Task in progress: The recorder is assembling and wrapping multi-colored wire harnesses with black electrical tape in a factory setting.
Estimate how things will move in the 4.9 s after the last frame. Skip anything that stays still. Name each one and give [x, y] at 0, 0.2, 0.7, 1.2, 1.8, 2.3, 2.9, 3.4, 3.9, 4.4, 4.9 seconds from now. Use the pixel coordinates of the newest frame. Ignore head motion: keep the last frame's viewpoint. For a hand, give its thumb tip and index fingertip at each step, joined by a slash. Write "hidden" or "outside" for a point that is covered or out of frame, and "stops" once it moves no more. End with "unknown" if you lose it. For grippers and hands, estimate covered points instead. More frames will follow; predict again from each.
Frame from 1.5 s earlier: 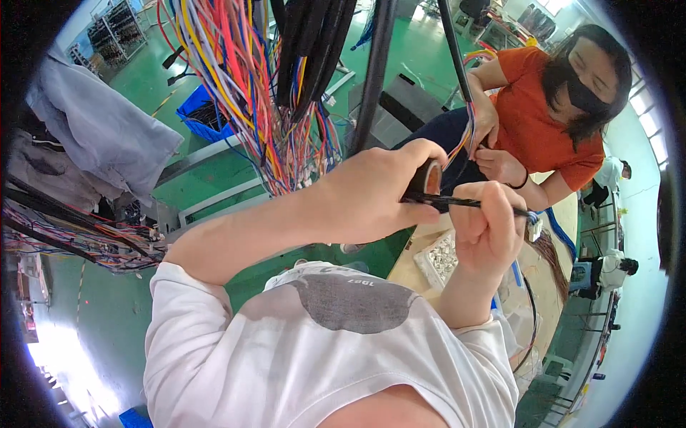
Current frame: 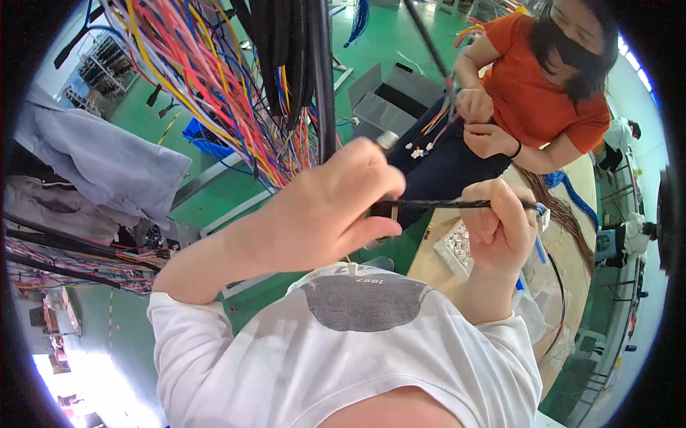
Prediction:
black electrical tape roll: [386, 212] [390, 167] [397, 214] [407, 205] hidden hidden [427, 197] [424, 119] [427, 216] [378, 114] [399, 177]
black-sleeved wire harness with white connectors: [413, 203] [413, 199] [393, 197] [395, 185] [436, 190] [464, 194] [442, 182] [465, 152] [454, 177] [452, 162] [430, 162]
left hand: [384, 247]/[400, 200] [375, 209]/[399, 174] [358, 182]/[338, 160] [362, 189]/[366, 185] [407, 216]/[422, 198] [437, 210]/[433, 184] [390, 215]/[403, 161] [433, 175]/[449, 115] [407, 215]/[393, 142] [422, 191]/[396, 100] [376, 199]/[374, 149]
right hand: [498, 180]/[495, 229] [505, 187]/[499, 234] [422, 213]/[426, 212] [440, 199]/[443, 192] [443, 194]/[445, 187] [482, 202]/[469, 201] [466, 183]/[450, 192] [457, 152]/[449, 155] [483, 163]/[462, 177] [512, 142]/[473, 162] [474, 148]/[451, 179]

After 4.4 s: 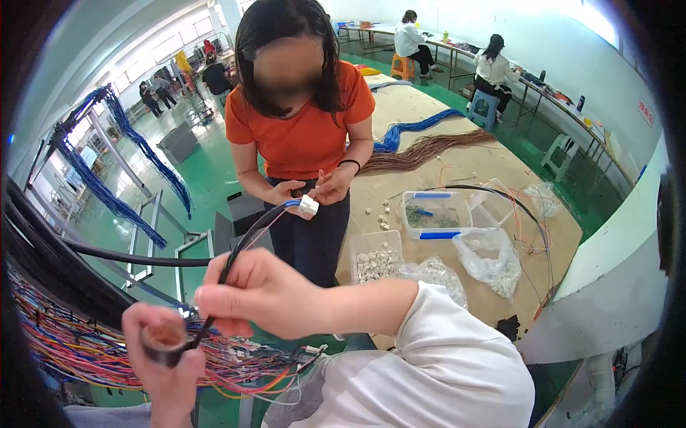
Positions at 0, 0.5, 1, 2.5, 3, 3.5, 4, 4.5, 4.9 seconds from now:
black electrical tape roll: [164, 342] [220, 339] [162, 347] [222, 317] [190, 317] [231, 339] [225, 310] [221, 279] [219, 255]
black-sleeved wire harness with white connectors: [206, 326] [212, 326] [205, 312] [226, 318] [217, 317] [221, 318] [226, 308] [169, 334] [201, 298]
left hand: [211, 352]/[170, 319] [224, 360]/[192, 343] [191, 342]/[174, 321] [235, 320]/[210, 288] [222, 344]/[197, 310] [234, 333]/[225, 319] [227, 315]/[217, 308] [204, 344]/[193, 336] [212, 306]/[204, 293]
right hand: [201, 295]/[213, 314] [200, 314]/[223, 327] [204, 287]/[216, 308] [233, 250]/[236, 273] [245, 232]/[241, 262] [229, 245]/[231, 260] [235, 325]/[230, 314] [289, 306]/[300, 307] [219, 264]/[222, 262]

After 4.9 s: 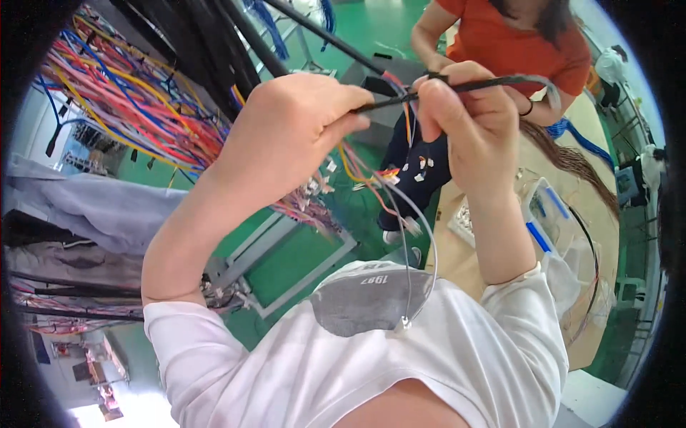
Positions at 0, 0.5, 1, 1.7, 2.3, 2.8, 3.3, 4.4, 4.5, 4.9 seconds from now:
black electrical tape roll: [431, 81] [394, 244] [448, 203] [443, 208] hidden hidden [381, 180] [356, 210] [358, 213] [364, 214]
black-sleeved wire harness with white connectors: [359, 110] [329, 107] [436, 196] [424, 192] hidden hidden [313, 163] [350, 190] [349, 191] [348, 198]
left hand: [364, 128]/[363, 108] [338, 85]/[334, 76] [433, 217]/[450, 183] [411, 191]/[411, 181] [399, 158]/[393, 159] [369, 151]/[370, 148] [320, 177]/[324, 156] [337, 188]/[345, 185] [337, 189]/[342, 185] [355, 201]/[341, 192]
right hand: [428, 90]/[421, 92] [403, 270]/[388, 247] [463, 198]/[446, 201] [448, 166]/[434, 205] [400, 109]/[398, 132] [383, 95]/[376, 121] [392, 180]/[374, 165] [364, 181]/[365, 154] [361, 184]/[362, 188] [373, 171]/[364, 187]

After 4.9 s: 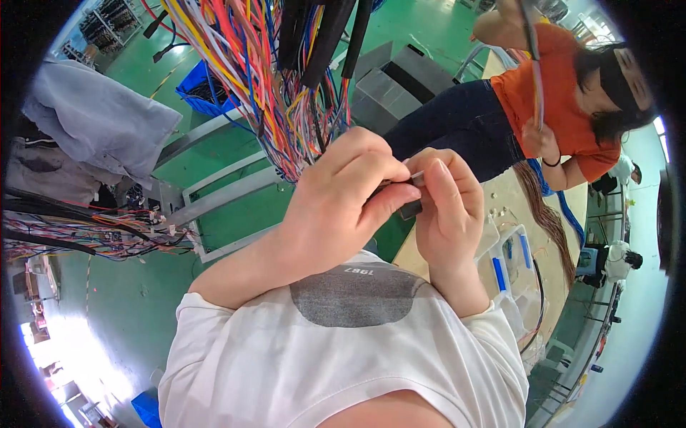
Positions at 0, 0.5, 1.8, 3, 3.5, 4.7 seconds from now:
black electrical tape roll: [408, 204] [401, 179] [380, 168] [384, 190] [379, 166] [391, 159]
black-sleeved wire harness with white connectors: [401, 181] [378, 189] [385, 175] [388, 196] [388, 195] [398, 188]
left hand: [406, 187]/[401, 173] [406, 201]/[405, 159] [391, 199]/[396, 152] [398, 215]/[405, 179] [383, 181]/[396, 148] [399, 177]/[412, 144]
right hand: [439, 166]/[419, 177] [422, 179]/[422, 184] [389, 185]/[402, 190] [397, 195]/[416, 202] [424, 194]/[432, 209] [436, 190]/[437, 207]

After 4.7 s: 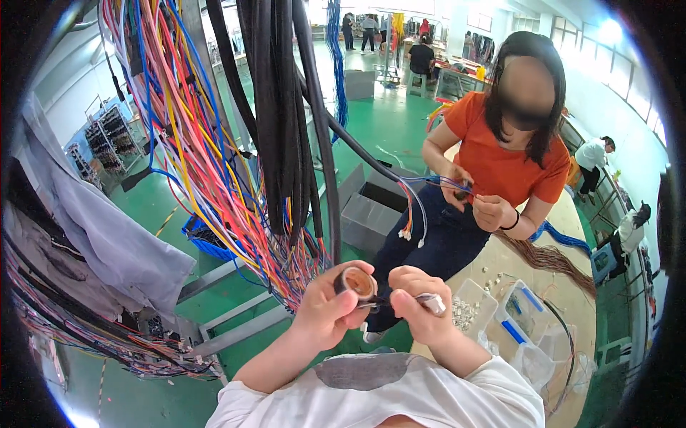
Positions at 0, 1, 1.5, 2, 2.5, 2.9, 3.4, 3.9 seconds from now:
black electrical tape roll: [356, 286] [373, 328] [369, 276] [345, 286] [366, 278] [379, 272] [367, 293] [360, 304]
black-sleeved wire harness with white connectors: [367, 304] [355, 291] [355, 281] [375, 288] [379, 263] [369, 256] [350, 259] [371, 229]
left hand: [360, 298]/[372, 269] [380, 332]/[379, 293] [394, 299]/[381, 250] [364, 302]/[367, 271] [382, 273]/[380, 269] [377, 262]/[377, 262] [352, 271]/[350, 277] [383, 240]/[390, 231]
right hand: [395, 296]/[401, 308] [417, 272]/[417, 291] [410, 267]/[406, 281] [427, 252]/[419, 264] [402, 263]/[402, 257] [374, 279]/[381, 254] [433, 265]/[430, 269] [349, 319]/[351, 305]

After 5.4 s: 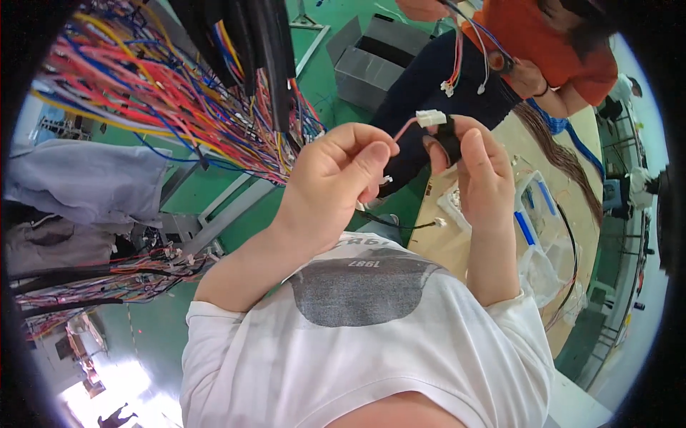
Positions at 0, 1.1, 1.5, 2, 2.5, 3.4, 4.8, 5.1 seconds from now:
black electrical tape roll: [445, 142] [410, 167] [396, 176] [386, 198] [391, 171] hidden [389, 200] [392, 188]
black-sleeved wire harness with white connectors: [386, 150] [398, 151] [395, 148] [387, 167] [394, 150] [383, 217] [382, 173] [378, 167]
left hand: [389, 149]/[397, 152] [399, 154]/[414, 144] [392, 160]/[390, 157] [386, 169]/[384, 171] [389, 156]/[391, 150] [409, 230]/[391, 227] [384, 159]/[382, 159] [379, 169]/[380, 166]
right hand: [462, 138]/[433, 131] [413, 154]/[436, 92] [420, 147]/[404, 129] [414, 163]/[405, 156] [425, 138]/[421, 127] [428, 150]/[432, 127] [424, 169]/[420, 148] [432, 149]/[424, 137]

